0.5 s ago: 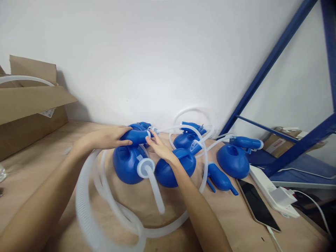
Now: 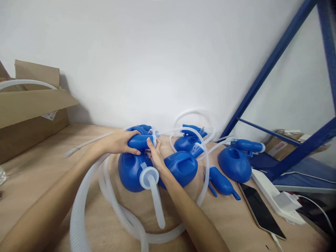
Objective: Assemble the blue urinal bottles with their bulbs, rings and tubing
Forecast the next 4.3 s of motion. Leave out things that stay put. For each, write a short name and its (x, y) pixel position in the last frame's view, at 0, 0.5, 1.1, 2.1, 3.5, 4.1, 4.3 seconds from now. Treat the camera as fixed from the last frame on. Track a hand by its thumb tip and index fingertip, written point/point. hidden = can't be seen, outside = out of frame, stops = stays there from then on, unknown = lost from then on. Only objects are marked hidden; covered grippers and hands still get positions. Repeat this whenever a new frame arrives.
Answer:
white corrugated tube with cap: (121, 213) (125, 214) (114, 209) (128, 213) (124, 214) (123, 212) (126, 212)
white cap with tab: (154, 141) (159, 139) (151, 138) (161, 139) (154, 139) (167, 159) (167, 162)
left hand: (142, 153)/(142, 138) (142, 152)/(145, 135) (133, 152)/(139, 134) (138, 153)/(148, 136) stops
right hand: (145, 139)/(151, 138) (145, 142)/(149, 134) (143, 149)/(146, 146) (159, 135)/(154, 135) (153, 140)/(154, 144) (165, 155)/(166, 155) (158, 155)/(156, 152)

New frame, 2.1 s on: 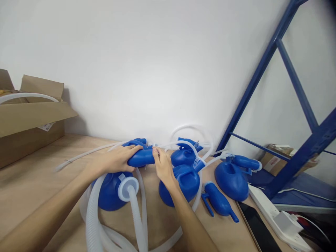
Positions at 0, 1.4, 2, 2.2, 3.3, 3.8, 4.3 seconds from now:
blue bulb funnel: (141, 157) (135, 155) (133, 154) (134, 154) (154, 147) (154, 146) (162, 145)
white corrugated tube with cap: (116, 239) (109, 239) (110, 238) (114, 238) (130, 240) (136, 240) (141, 239)
white cap with tab: (155, 153) (149, 153) (161, 173) (161, 177) stops
left hand: (132, 167)/(143, 149) (131, 166)/(139, 148) (130, 165)/(134, 147) (132, 165)/(136, 146) (140, 160)/(131, 159) (137, 157)/(139, 146) (143, 152)/(147, 139)
right hand: (154, 148)/(149, 148) (148, 154)/(149, 157) (160, 170)/(161, 169) (153, 169)/(151, 166) (156, 155)/(163, 137) (157, 155)/(164, 132) (157, 155)/(171, 130)

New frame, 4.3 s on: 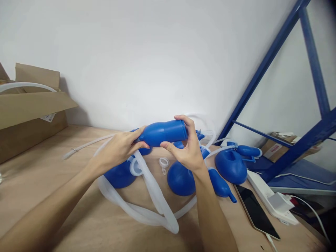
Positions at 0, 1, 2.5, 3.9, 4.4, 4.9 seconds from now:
blue bulb funnel: (164, 132) (199, 149) (172, 190) (171, 188) (183, 144) (165, 146)
blue urinal bottle: (120, 174) (120, 174) (118, 173) (116, 175) (114, 164) (111, 162)
white corrugated tube with cap: (147, 214) (140, 209) (139, 204) (139, 204) (142, 196) (139, 189)
left hand: (145, 140)/(149, 128) (117, 133)/(119, 124) (128, 160)/(133, 162) (131, 162)/(144, 151) (144, 168)/(149, 160) (145, 160)/(153, 158)
right hand: (159, 142)/(173, 117) (213, 130)/(191, 120) (182, 192)/(154, 170) (183, 194)/(152, 167) (189, 137)/(180, 125) (160, 147)/(166, 139)

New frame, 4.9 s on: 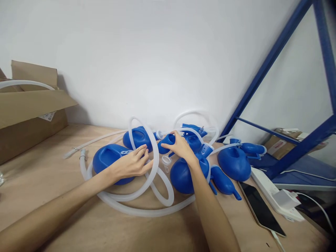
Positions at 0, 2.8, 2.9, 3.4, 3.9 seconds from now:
blue bulb funnel: (167, 143) (147, 188) (145, 190) (144, 190) (147, 189)
white corrugated tube with cap: (143, 190) (117, 160) (97, 159) outside outside
left hand: (147, 159)/(156, 157) (139, 153)/(141, 152) (139, 152)/(141, 152) (142, 153)/(140, 153) (142, 150)/(139, 154)
right hand: (162, 145)/(168, 136) (140, 166)/(142, 170) (140, 165)/(141, 167) (141, 164)/(143, 166) (147, 156)/(147, 161)

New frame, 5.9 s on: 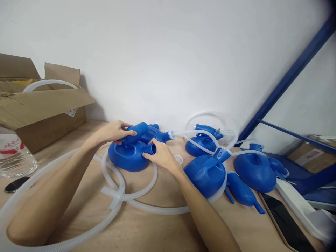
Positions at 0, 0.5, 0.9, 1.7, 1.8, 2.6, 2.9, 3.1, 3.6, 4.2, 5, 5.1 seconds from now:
blue bulb funnel: (134, 133) (150, 116) (143, 119) (89, 113) stops
blue urinal bottle: (129, 155) (138, 138) (133, 141) (86, 132) stops
blue urinal bottle: (155, 134) (155, 134) (155, 134) (155, 134) (155, 134) (146, 143) (145, 144) (145, 144) (143, 144) (136, 142) stops
white corrugated tube with cap: (165, 211) (165, 211) (165, 211) (165, 211) (165, 211) (165, 211) (169, 214) (169, 213) (169, 212) (171, 222) stops
white plastic ring: hidden hidden hidden hidden hidden hidden hidden hidden (167, 139) (162, 134) stops
left hand: (139, 133)/(137, 132) (126, 131)/(128, 118) (132, 128)/(134, 123) (83, 123)/(77, 122) (87, 122)/(77, 118) (157, 135)/(152, 132) (155, 135)/(152, 135) (155, 135)/(152, 136) (156, 136)/(153, 136) (149, 132)/(147, 134) stops
right hand: (143, 154)/(147, 146) (159, 137)/(163, 130) (154, 139)/(158, 125) (160, 137)/(162, 133) (162, 134)/(162, 133) (164, 143)/(162, 127) (169, 143)/(167, 132) (169, 142)/(166, 132) (173, 139)/(164, 130) (162, 136)/(166, 133) (158, 136)/(163, 138) (157, 136)/(164, 138)

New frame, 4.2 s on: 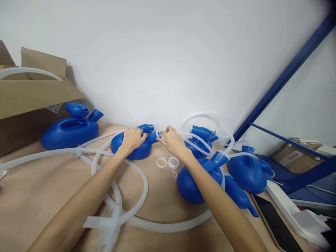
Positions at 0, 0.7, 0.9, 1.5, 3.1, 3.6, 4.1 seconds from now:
white corrugated tube with cap: (29, 158) (29, 158) (29, 158) (29, 158) (29, 158) (31, 158) (125, 53)
blue urinal bottle: (131, 146) (131, 145) (131, 145) (132, 146) (142, 149) stops
white plastic ring: (159, 136) (158, 134) (158, 134) (165, 158) (162, 155) (162, 155) hidden
left hand: (145, 132)/(142, 135) (145, 132)/(142, 135) (145, 132)/(142, 135) (145, 132)/(141, 135) (147, 138)/(145, 132) (118, 126)/(115, 121) unknown
right hand: (158, 138)/(162, 134) (155, 138)/(159, 139) (154, 137)/(160, 139) (171, 167)/(168, 161) (157, 144)/(168, 127) outside (158, 134)/(152, 130)

